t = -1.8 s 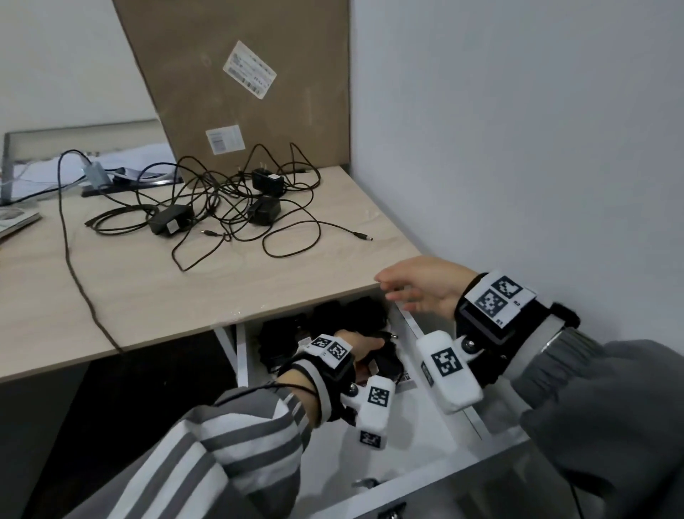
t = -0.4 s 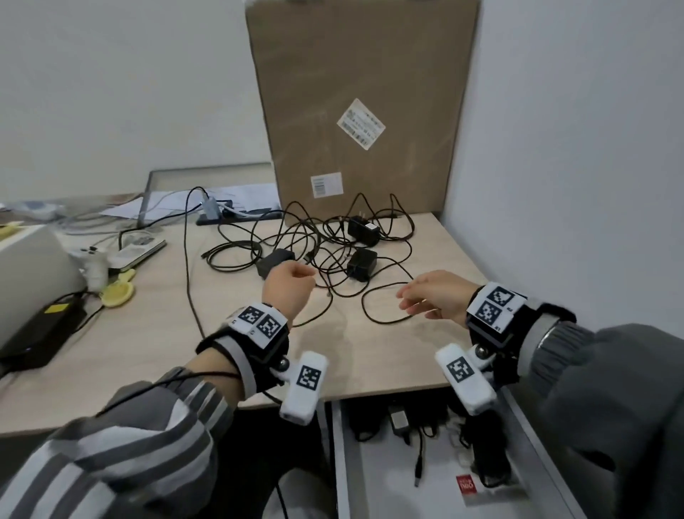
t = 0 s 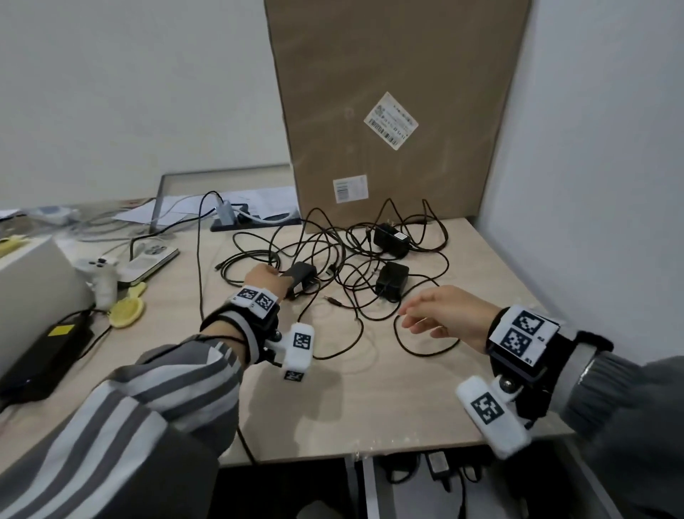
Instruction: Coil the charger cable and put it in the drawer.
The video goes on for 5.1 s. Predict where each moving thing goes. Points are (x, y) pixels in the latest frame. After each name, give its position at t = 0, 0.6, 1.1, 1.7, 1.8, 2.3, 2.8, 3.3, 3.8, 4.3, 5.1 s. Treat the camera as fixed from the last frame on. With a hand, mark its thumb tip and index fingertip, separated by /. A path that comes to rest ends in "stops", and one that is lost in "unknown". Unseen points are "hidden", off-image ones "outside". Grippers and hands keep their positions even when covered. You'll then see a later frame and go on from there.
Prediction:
black power adapter with cable: (298, 278) (271, 137) (342, 134) (397, 342) (411, 325) (414, 279) (472, 387) (453, 395) (444, 337) (416, 329) (467, 376)
left hand: (291, 283)/(281, 284) (282, 150)/(272, 152) (370, 177)/(327, 147) (397, 372)/(411, 392) (410, 346)/(434, 369) (426, 296)/(438, 299) (482, 425)/(490, 404) (483, 428)/(455, 414) (458, 345)/(459, 351) (411, 338)/(414, 334) (454, 378)/(483, 375)
right hand: (406, 307)/(399, 312) (422, 255)/(408, 257) (418, 254)/(383, 299) (492, 435)/(498, 436) (497, 394)/(509, 404) (506, 316)/(510, 322) (507, 396)/(499, 373) (491, 370)/(490, 370) (495, 360)/(489, 345) (481, 371)/(476, 369) (487, 412)/(495, 394)

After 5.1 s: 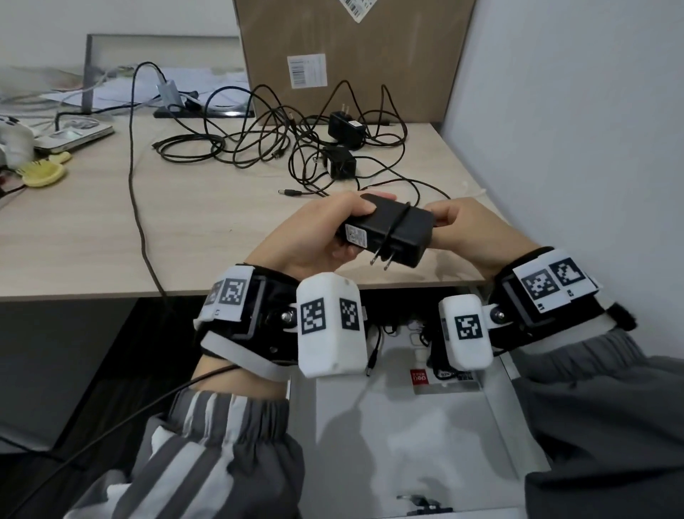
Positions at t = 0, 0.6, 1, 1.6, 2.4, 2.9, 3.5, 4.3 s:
black power adapter with cable: (389, 229) (367, 228) (348, 176) (367, 192) (345, 199) (329, 161) (379, 237) (326, 169)
left hand: (366, 209)/(394, 203) (357, 210)/(356, 205) (330, 175)/(324, 174) (344, 178)/(347, 190) (337, 184)/(331, 174) (304, 162)/(316, 165) (374, 219)/(379, 212) (303, 168)/(303, 169)
right hand: (395, 242)/(412, 242) (391, 209)/(392, 194) (382, 208)/(384, 195) (381, 223)/(390, 235) (386, 196)/(383, 201) (379, 202)/(363, 211) (398, 245)/(414, 245) (379, 209)/(369, 205)

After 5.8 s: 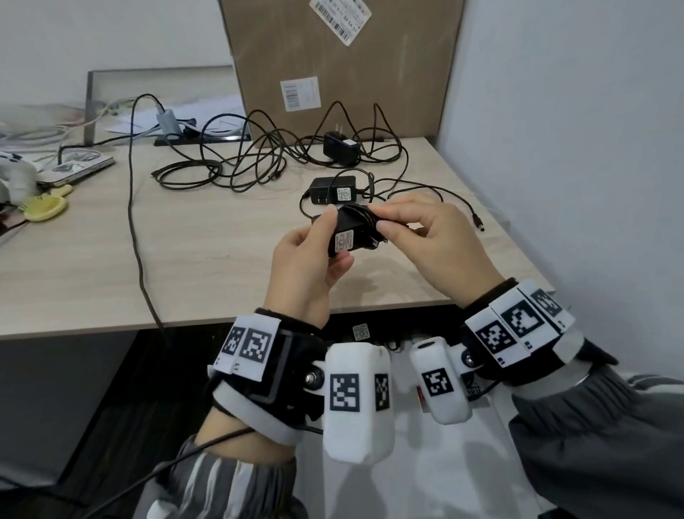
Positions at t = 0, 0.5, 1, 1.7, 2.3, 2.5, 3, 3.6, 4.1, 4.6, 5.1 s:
black power adapter with cable: (352, 228) (361, 232) (354, 254) (361, 243) (380, 256) (373, 263) (379, 261) (412, 327) (413, 401) (400, 381) (408, 380)
left hand: (331, 205)/(337, 224) (346, 205)/(362, 232) (341, 210)/(371, 232) (341, 213)/(375, 222) (373, 204)/(408, 220) (377, 214)/(406, 234) (354, 227)/(390, 240) (405, 303)/(391, 318) (427, 390)/(409, 396) (410, 368)/(386, 370) (408, 356)/(402, 370)
right hand: (378, 222)/(367, 202) (379, 235)/(367, 203) (378, 242)/(360, 214) (386, 232)/(384, 202) (385, 243)/(362, 193) (369, 262)/(365, 173) (399, 251)/(392, 241) (442, 298)/(427, 300) (464, 289)/(448, 291) (464, 292)/(446, 295) (462, 298)/(447, 300)

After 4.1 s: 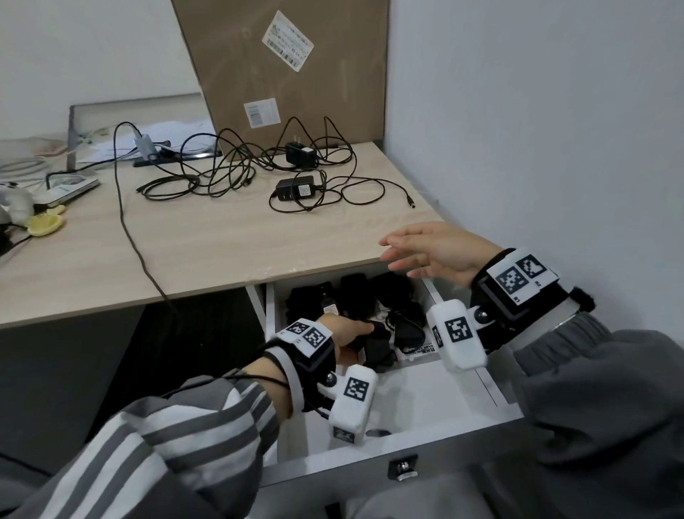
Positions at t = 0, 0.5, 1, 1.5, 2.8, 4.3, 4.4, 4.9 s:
black power adapter with cable: (374, 345) (365, 335) (373, 329) stops
black power adapter with cable: (295, 188) (295, 188) (295, 188) (295, 188) (299, 175) (309, 191) (308, 195) (296, 191)
left hand: (379, 327)/(368, 336) (368, 318)/(351, 324) (365, 308)/(363, 321) (353, 266)/(363, 270) (302, 196)/(289, 187) (297, 191)/(312, 198) (296, 194)/(310, 202) (297, 194)/(296, 190)
right hand: (388, 239)/(380, 244) (392, 245)/(381, 250) (393, 251)/(383, 254) (366, 209)/(361, 211) (373, 172)/(369, 178) (356, 163)/(351, 135) (358, 158)/(354, 134) (337, 155)/(337, 162)

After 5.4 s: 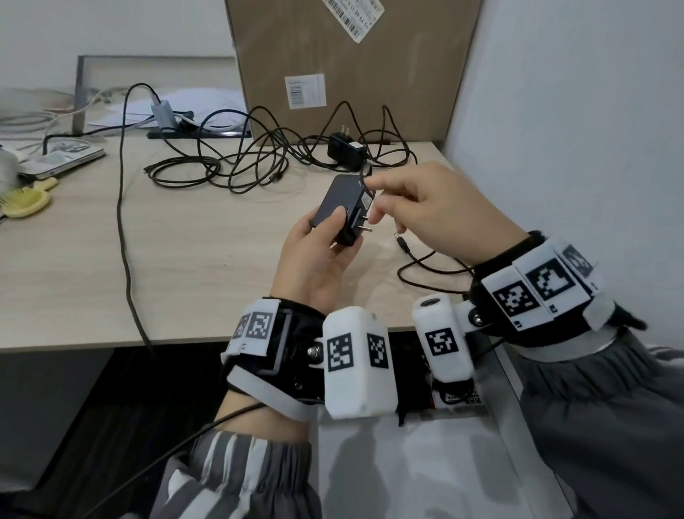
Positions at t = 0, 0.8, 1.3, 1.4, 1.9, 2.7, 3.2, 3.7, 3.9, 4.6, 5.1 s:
black power adapter with cable: (344, 208) (349, 205) (340, 207) (341, 208) (347, 211) (391, 240) (388, 255) (333, 190) (345, 182) (392, 246) (337, 215)
left hand: (341, 211)/(341, 206) (340, 206)/(356, 208) (331, 205)/(348, 207) (331, 207)/(348, 210) (349, 205)/(358, 211) (384, 239)/(390, 249) (404, 251)/(392, 247) (335, 194)/(337, 190) (327, 184)/(347, 182) (376, 250)/(377, 247) (343, 216)/(337, 203)
right hand: (380, 196)/(358, 197) (364, 224)/(371, 220) (365, 211)/(362, 209) (365, 213)/(363, 213) (353, 228)/(367, 212) (405, 245)/(407, 236) (402, 222)/(396, 220) (380, 207)/(363, 207) (381, 210)/(370, 210) (422, 193)/(448, 198) (374, 197)/(351, 199)

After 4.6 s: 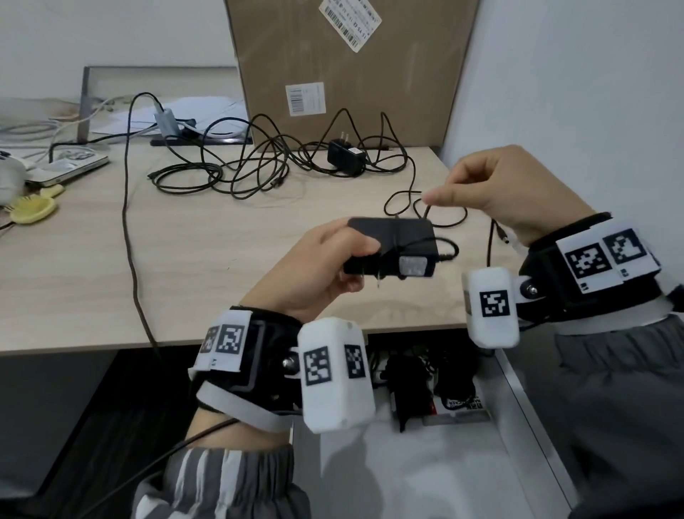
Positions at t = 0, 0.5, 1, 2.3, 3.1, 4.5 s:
black power adapter with cable: (391, 247) (338, 219) (332, 197) (393, 260) (336, 216) (380, 241)
left hand: (375, 252)/(377, 249) (343, 219)/(338, 207) (323, 201)/(329, 202) (385, 258)/(396, 243) (330, 211)/(332, 217) (375, 230)/(379, 219)
right hand: (419, 196)/(445, 201) (373, 200)/(351, 203) (358, 224)/(350, 228) (415, 209)/(425, 219) (380, 255)/(357, 238) (427, 223)/(405, 221)

